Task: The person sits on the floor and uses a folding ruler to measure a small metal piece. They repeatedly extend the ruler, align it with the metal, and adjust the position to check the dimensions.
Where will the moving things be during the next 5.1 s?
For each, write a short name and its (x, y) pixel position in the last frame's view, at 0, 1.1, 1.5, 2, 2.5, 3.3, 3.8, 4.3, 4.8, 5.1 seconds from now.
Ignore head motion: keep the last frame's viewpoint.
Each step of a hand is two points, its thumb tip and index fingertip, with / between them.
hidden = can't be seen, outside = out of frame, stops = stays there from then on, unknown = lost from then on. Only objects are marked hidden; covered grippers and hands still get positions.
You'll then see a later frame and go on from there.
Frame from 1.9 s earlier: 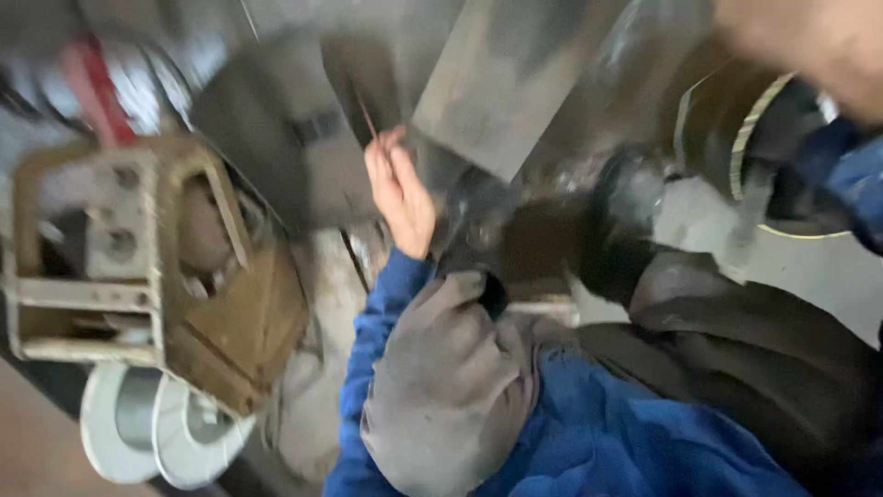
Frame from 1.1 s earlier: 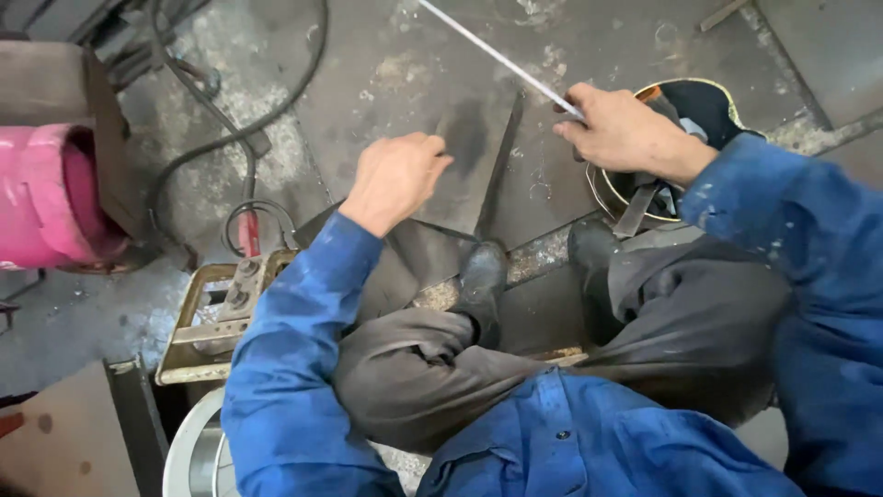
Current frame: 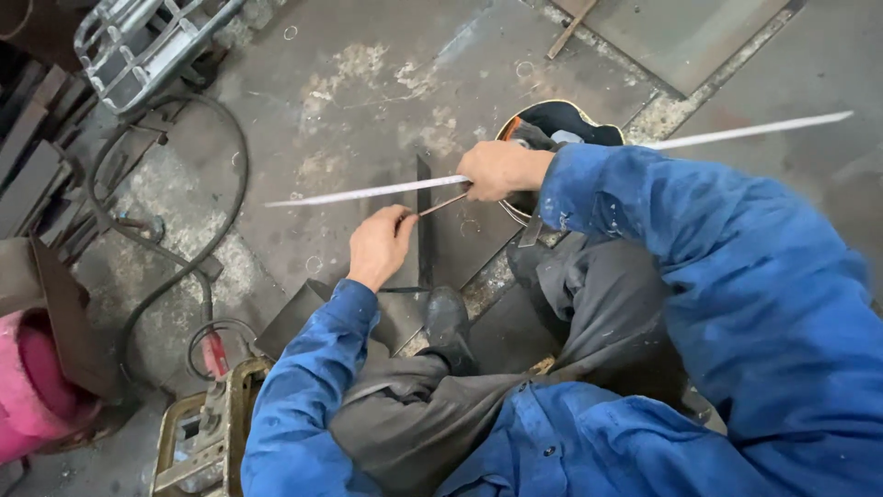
long white measuring ruler strip: (531, 166) (628, 113) (551, 130) (557, 80) (520, 75) (565, 118) (539, 126) (497, 147) (488, 144) (468, 153)
left hand: (412, 217)/(409, 214) (423, 230)/(416, 223) (445, 201)/(434, 166) (449, 185)/(436, 189) (437, 186)/(427, 185) (425, 207)/(418, 198) (393, 216)/(382, 202) (425, 193)/(418, 172) (417, 183)/(409, 176) (419, 185)/(412, 180)
right hand: (476, 196)/(476, 188) (545, 117)/(552, 101) (500, 165)/(495, 162) (493, 139)/(495, 129) (483, 150)/(474, 139) (490, 171)/(493, 160) (505, 153)/(508, 146) (477, 169)/(463, 154) (469, 157)/(468, 146) (472, 159)/(475, 150)

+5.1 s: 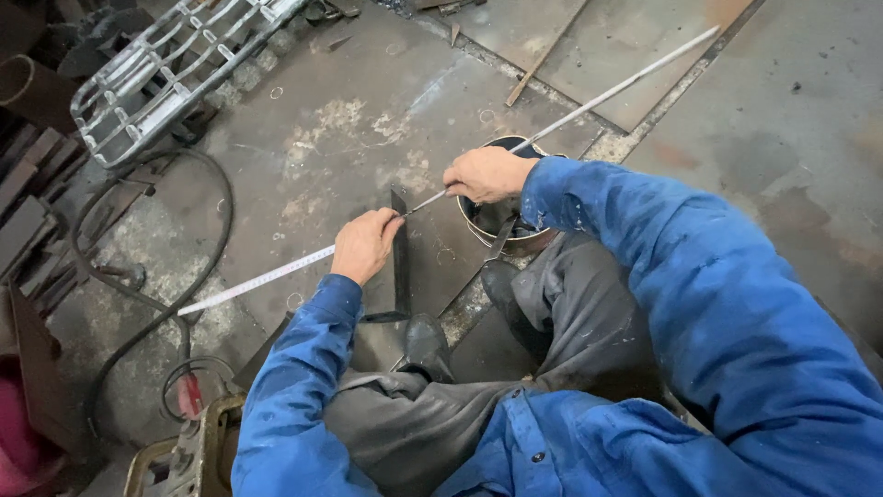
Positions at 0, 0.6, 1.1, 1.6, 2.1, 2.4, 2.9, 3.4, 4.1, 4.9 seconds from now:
long white measuring ruler strip: (446, 192) (449, 183) (464, 182) (463, 179) (459, 176) (457, 177) (454, 182) (455, 181) (447, 184) (407, 189)
left hand: (400, 223)/(393, 218) (393, 223)/(384, 208) (390, 222)/(386, 223) (401, 227)/(391, 214) (411, 224)/(403, 209) (407, 218)/(400, 201) (406, 218)/(402, 213) (403, 218)/(399, 216) (403, 225)/(395, 210) (390, 210)/(378, 201)
right hand: (450, 197)/(453, 189) (452, 196)/(445, 181) (448, 195)/(449, 185) (449, 201)/(443, 186) (441, 201)/(441, 190) (440, 202)/(439, 188) (442, 197)/(445, 190) (446, 200)/(439, 183) (448, 196)/(444, 181) (458, 166)/(454, 153)

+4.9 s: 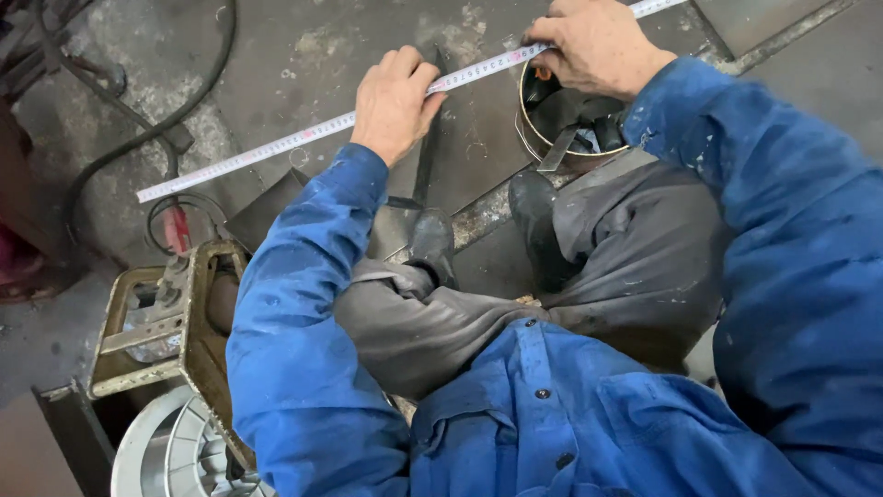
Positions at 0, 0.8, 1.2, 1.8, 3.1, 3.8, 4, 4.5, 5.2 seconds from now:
long white measuring ruler strip: (469, 75) (449, 94) (424, 102) (389, 123) (351, 144) (332, 149) (329, 148) (335, 153) (345, 154)
left hand: (442, 97)/(432, 80) (460, 105)/(452, 88) (457, 107)/(446, 91) (454, 115)/(445, 96) (432, 124)/(421, 110) (424, 126)/(422, 110) (423, 123)/(419, 112) (417, 128)/(410, 119) (416, 136)/(407, 126)
right hand: (537, 62)/(537, 43) (528, 84)/(524, 63) (532, 83)/(527, 64) (534, 88)/(525, 72) (555, 81)/(552, 62) (570, 77)/(554, 58) (573, 79)/(555, 60) (577, 75)/(566, 58) (597, 62)/(581, 53)

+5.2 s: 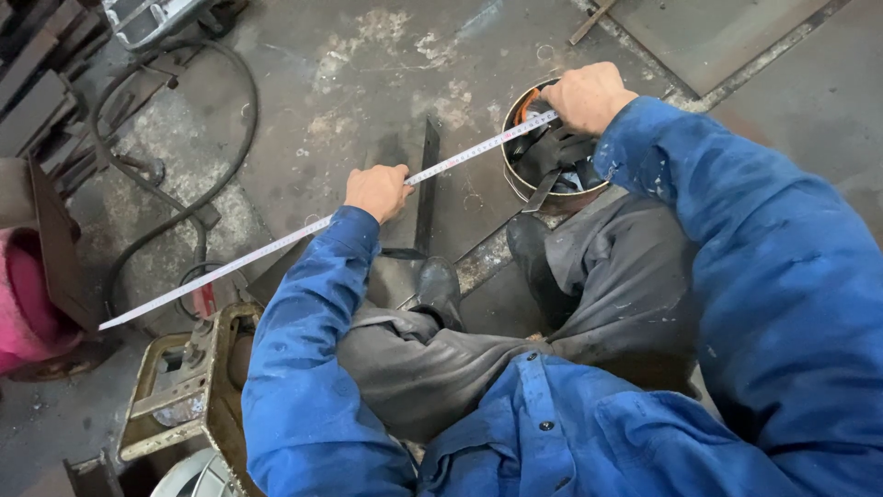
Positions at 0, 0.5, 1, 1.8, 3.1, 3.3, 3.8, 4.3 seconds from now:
long white measuring ruler strip: (348, 210) (365, 207) (397, 192) (429, 167) (470, 152) (473, 151) (480, 147) (492, 139)
left hand: (411, 188)/(403, 181) (429, 180)/(422, 172) (439, 179)/(433, 171) (429, 176)/(420, 170) (436, 179)/(424, 179) (438, 179)/(429, 176) (436, 181)/(431, 171) (429, 180)/(424, 171)
right hand: (565, 111)/(550, 104) (531, 126)/(528, 119) (491, 145)/(495, 131) (504, 135)/(503, 121) (503, 145)/(506, 130) (496, 148)/(501, 137) (509, 144)/(507, 128) (520, 139)/(515, 122)

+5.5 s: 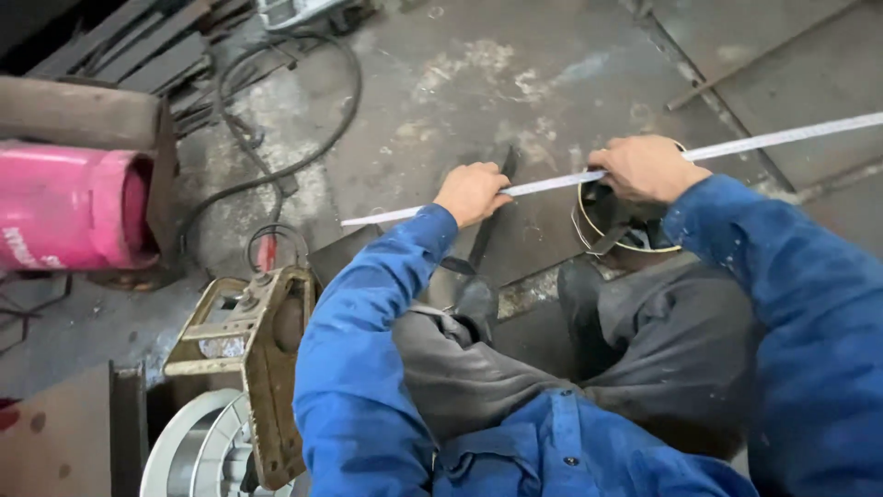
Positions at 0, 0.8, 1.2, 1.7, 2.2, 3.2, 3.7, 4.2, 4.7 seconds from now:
long white measuring ruler strip: (628, 168) (631, 162) (632, 161) (637, 156) (646, 155) (646, 160) (654, 161) (678, 158) (674, 166)
right hand: (607, 181)/(597, 170) (597, 178)/(591, 166) (601, 176)/(595, 166) (609, 169)/(605, 163) (626, 167)/(614, 158) (613, 175)/(610, 165) (602, 180)/(587, 170) (622, 176)/(604, 164) (611, 185)/(596, 171)

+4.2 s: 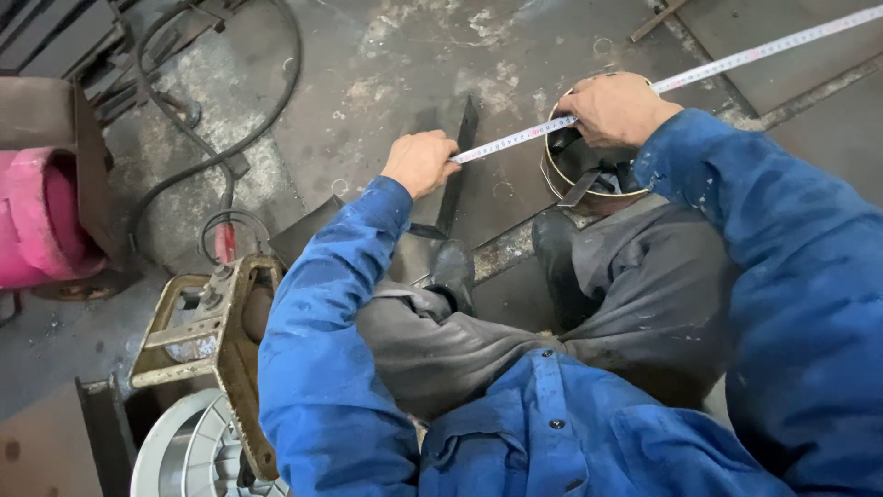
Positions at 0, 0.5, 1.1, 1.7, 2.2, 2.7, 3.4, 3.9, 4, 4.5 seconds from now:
right hand: (582, 124)/(563, 114) (572, 135)/(555, 122) (572, 132)/(556, 119) (589, 127)/(571, 114) (599, 129)/(574, 115) (590, 131)/(566, 120) (600, 131)/(569, 118) stops

